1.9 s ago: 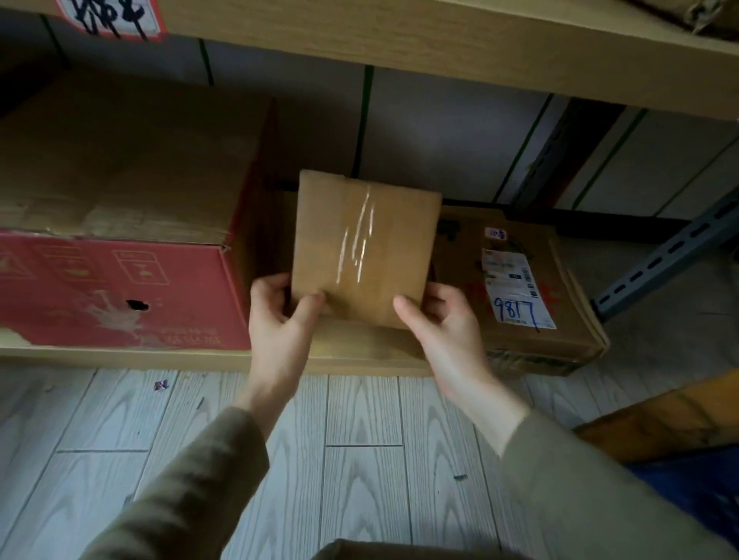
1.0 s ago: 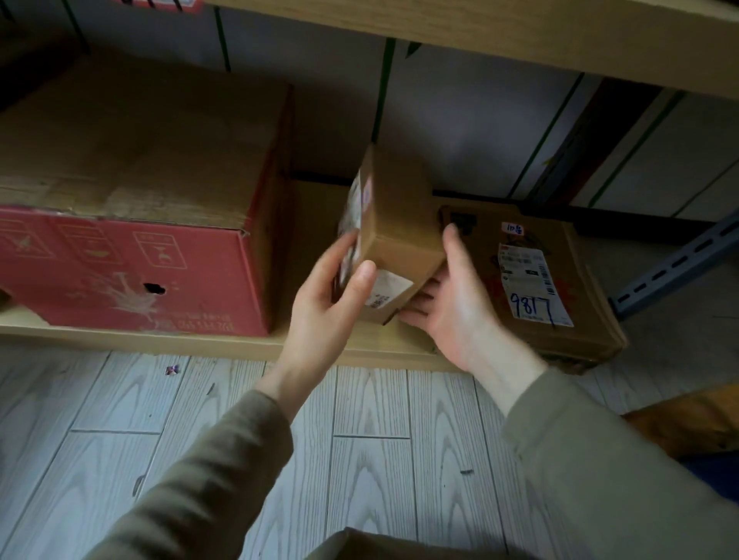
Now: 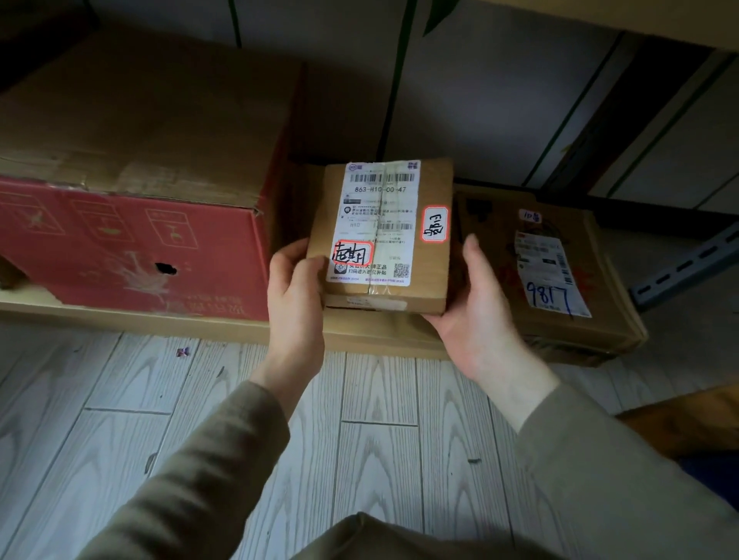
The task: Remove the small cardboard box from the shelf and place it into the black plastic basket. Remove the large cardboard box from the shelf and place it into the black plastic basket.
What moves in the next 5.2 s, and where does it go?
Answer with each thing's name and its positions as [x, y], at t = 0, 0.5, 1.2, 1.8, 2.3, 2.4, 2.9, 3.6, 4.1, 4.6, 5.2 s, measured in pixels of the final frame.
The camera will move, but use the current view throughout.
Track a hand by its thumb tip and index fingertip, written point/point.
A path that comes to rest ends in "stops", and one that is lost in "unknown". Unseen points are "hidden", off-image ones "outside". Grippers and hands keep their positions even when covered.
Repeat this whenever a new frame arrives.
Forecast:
small cardboard box with white label and red-edged stickers: [383, 236] [545, 240] hidden hidden hidden hidden hidden hidden hidden hidden hidden
left hand: [317, 258]/[317, 239] [418, 253]/[448, 265] unknown
right hand: [456, 237]/[439, 234] [582, 266]/[569, 256] unknown

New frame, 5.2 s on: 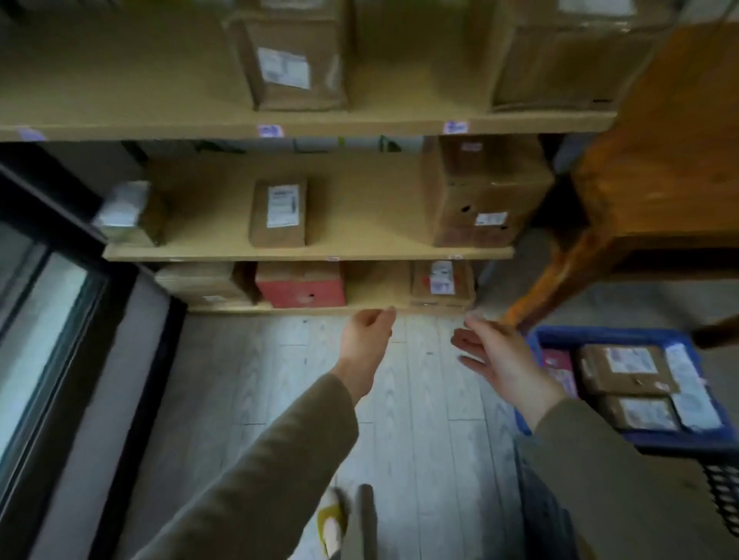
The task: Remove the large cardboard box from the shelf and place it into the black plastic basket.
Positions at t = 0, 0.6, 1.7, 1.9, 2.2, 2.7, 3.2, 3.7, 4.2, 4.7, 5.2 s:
large red and brown cardboard box: [300, 284] [300, 284] [285, 289] [283, 294] [288, 294] [284, 298] [282, 302] [291, 301] [313, 295] [328, 300] [328, 299]
left hand: [394, 313]/[395, 327] [250, 285]/[252, 288] [251, 301]/[245, 298] [259, 314]/[239, 301] [276, 313]/[261, 297] [258, 307]/[248, 302] [244, 303]/[244, 292] [288, 318]/[275, 293] [297, 317]/[295, 307] [291, 316]/[287, 313] [293, 288]/[286, 290]
right hand: [463, 316]/[459, 321] [313, 280]/[317, 285] [305, 301]/[317, 288] [314, 309]/[325, 299] [334, 307]/[340, 302] [285, 302]/[304, 282] [314, 308]/[311, 306] [344, 309]/[342, 309] [358, 330]/[350, 330] [361, 339]/[362, 336] [367, 290]/[364, 298]

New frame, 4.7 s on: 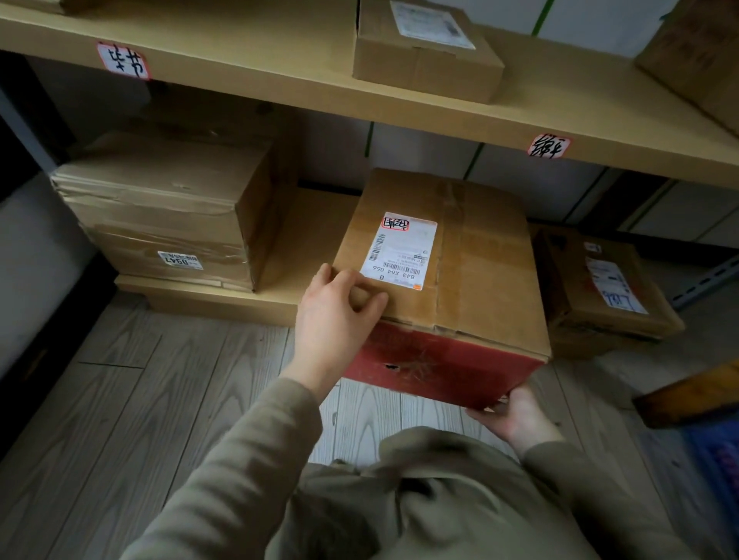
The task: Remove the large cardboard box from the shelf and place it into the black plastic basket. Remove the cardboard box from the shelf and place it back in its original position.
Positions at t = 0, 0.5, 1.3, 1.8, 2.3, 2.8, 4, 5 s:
large red and brown cardboard box: [439, 283] [440, 280] outside outside hidden hidden hidden hidden
left hand: [381, 295]/[365, 291] [386, 236]/[352, 251] [621, 258]/[573, 275] outside unknown
right hand: [494, 378]/[486, 372] [538, 267]/[507, 290] outside unknown

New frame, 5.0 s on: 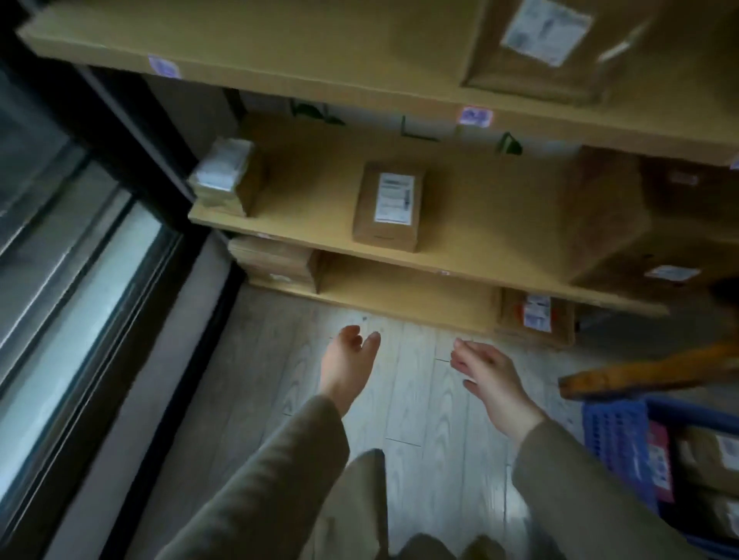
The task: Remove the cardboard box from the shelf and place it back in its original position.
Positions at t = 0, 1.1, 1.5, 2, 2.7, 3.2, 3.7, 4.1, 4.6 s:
brown cardboard box with 0947 sticker: [277, 261] [275, 252] [280, 263] [273, 269] [290, 276] [266, 275] [286, 271] [291, 283] [294, 253]
left hand: [375, 332]/[359, 324] [246, 248]/[237, 252] [247, 261]/[241, 264] [257, 278]/[241, 256] [291, 284]/[281, 263] [267, 278]/[261, 262] [296, 301]/[300, 292] [257, 289]/[253, 277] [262, 253]/[255, 239]
right hand: [454, 340]/[450, 350] [300, 254]/[323, 252] [315, 267]/[333, 265] [324, 285]/[328, 285] [312, 266]/[328, 267] [325, 278]/[314, 280] [337, 293]/[328, 295] [341, 287]/[324, 291] [323, 251]/[326, 256]

